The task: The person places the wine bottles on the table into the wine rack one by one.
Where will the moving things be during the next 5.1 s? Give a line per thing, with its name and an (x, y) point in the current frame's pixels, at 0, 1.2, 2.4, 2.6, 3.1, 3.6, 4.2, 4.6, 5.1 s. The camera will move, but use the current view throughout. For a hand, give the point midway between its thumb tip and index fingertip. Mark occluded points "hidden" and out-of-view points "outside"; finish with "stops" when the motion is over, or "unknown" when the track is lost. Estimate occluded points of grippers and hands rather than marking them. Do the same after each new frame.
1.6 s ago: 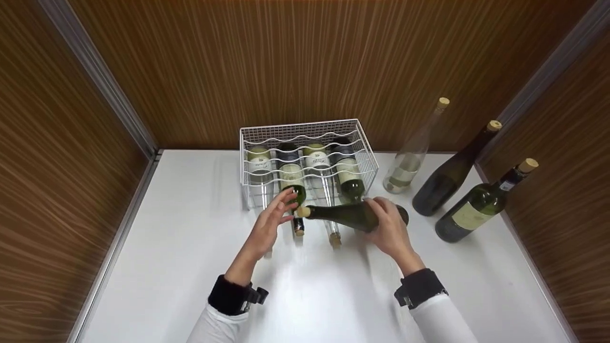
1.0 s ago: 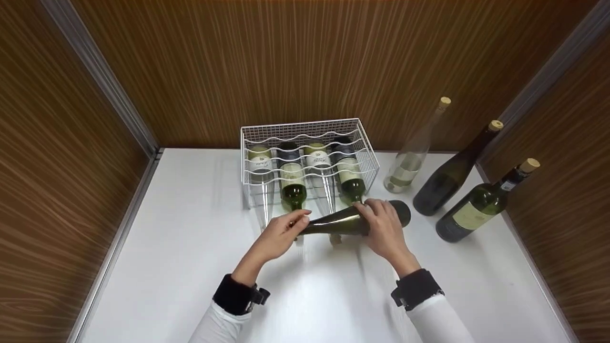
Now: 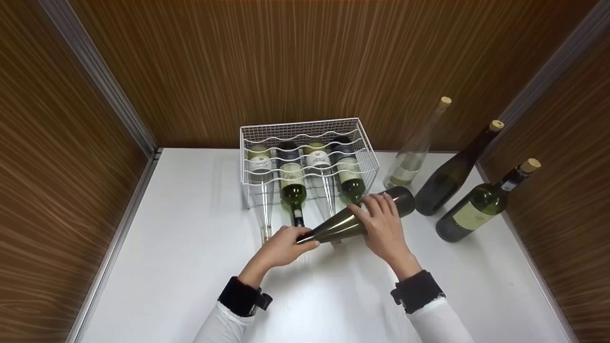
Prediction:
tall green wine bottle with white and gold label: (356, 218) (334, 186) (271, 167) (268, 166) (259, 167) stops
left hand: (322, 242) (312, 226) (277, 214) (276, 214) (270, 209) stops
right hand: (364, 209) (355, 204) (327, 209) (319, 210) (310, 210) unknown

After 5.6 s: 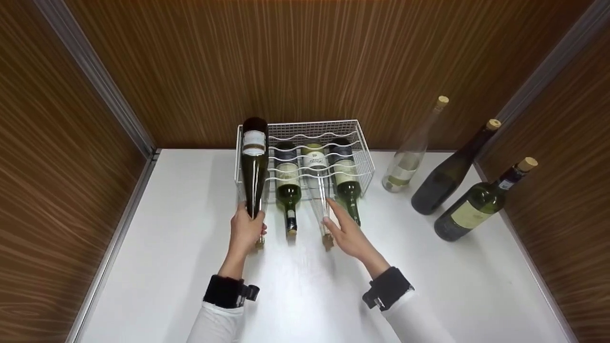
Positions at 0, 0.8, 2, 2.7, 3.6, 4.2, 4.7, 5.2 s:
green wine bottle with cream and navy label: (477, 206) (477, 206) (477, 206) (477, 206) (475, 204) (468, 207) (452, 207) (423, 204)
left hand: (264, 204) (271, 200) (316, 214) (325, 220) (324, 223) (323, 224) (323, 218) (331, 204)
right hand: (331, 204) (364, 203) (415, 210) (466, 225) (470, 211) (464, 211) (449, 212) (427, 209)

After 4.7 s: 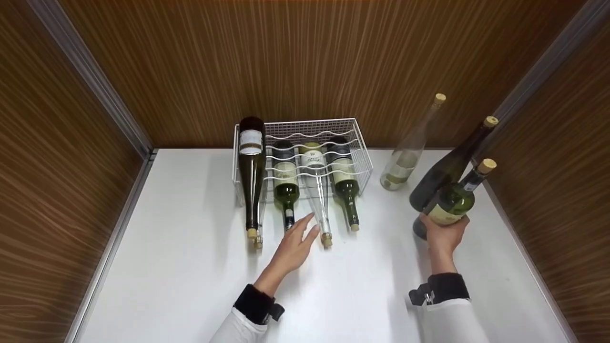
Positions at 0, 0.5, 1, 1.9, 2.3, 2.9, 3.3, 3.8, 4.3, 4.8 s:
green wine bottle with cream and navy label: (449, 205) (421, 202) (395, 204) (371, 222) (368, 223) (367, 220) (367, 212) (357, 198) (342, 186) (312, 172)
left hand: (321, 216) (329, 202) (330, 195) (343, 219) (345, 236) (344, 241) (345, 237) (338, 231) (327, 223) (307, 214)
right hand: (446, 209) (425, 207) (406, 210) (388, 215) (384, 215) (385, 211) (387, 202) (384, 197) (374, 198) (361, 199)

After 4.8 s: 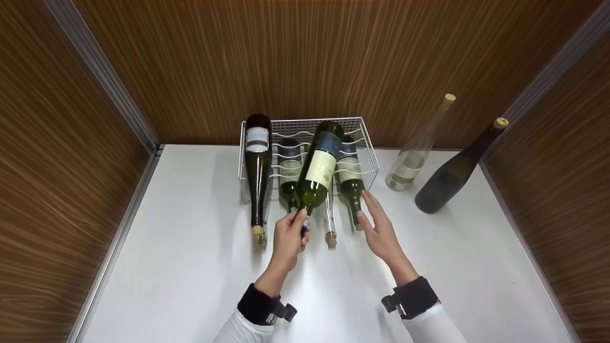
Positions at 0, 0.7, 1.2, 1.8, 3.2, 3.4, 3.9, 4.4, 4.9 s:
green wine bottle with cream and navy label: (319, 171) (294, 162) (290, 162) stops
left hand: (313, 212) (300, 201) (297, 198) (298, 191) (297, 185) (297, 185) (298, 183) (293, 179) (304, 178)
right hand: (367, 199) (352, 199) (343, 200) (342, 200) (341, 203) (341, 204) (342, 205) (345, 205) (354, 203)

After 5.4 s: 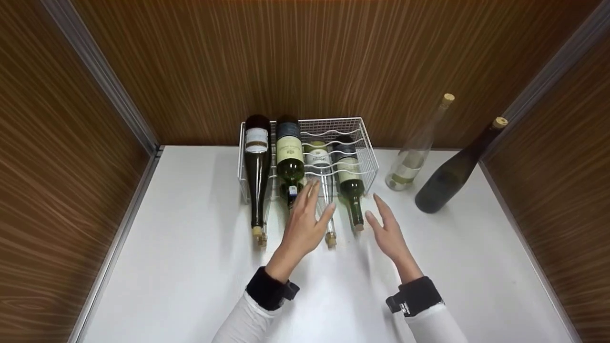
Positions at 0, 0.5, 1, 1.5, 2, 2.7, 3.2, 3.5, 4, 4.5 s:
tall dark wine bottle with white illustrated label: (455, 172) (455, 172) (455, 172) (455, 172) (455, 171) (455, 171) (453, 177) (448, 182) (431, 189) (416, 195)
left hand: (331, 188) (348, 203) (350, 211) (351, 213) (349, 215) (349, 219) (350, 219) (352, 216) (353, 209) (353, 204)
right hand: (376, 200) (412, 197) (450, 194) (459, 178) (458, 175) (456, 175) (452, 180) (447, 183) (433, 190) (417, 196)

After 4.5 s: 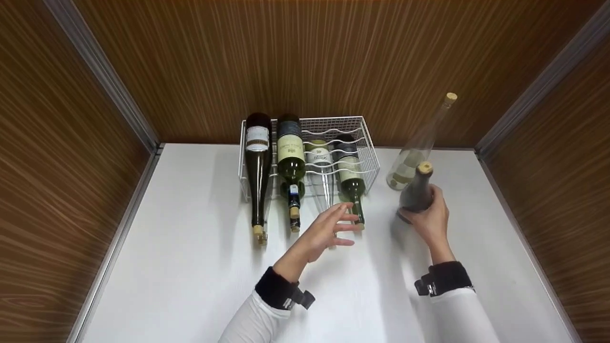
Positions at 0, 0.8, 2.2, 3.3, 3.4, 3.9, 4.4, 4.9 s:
tall dark wine bottle with white illustrated label: (417, 194) (387, 206) (376, 211) (361, 186) (359, 183) (340, 171) (326, 169) (323, 166)
left hand: (354, 203) (349, 196) (356, 237) (347, 220) (346, 219) (340, 215) (336, 206) (327, 198)
right hand: (418, 195) (397, 203) (382, 206) (379, 190) (377, 188) (363, 189) (352, 192) (355, 193)

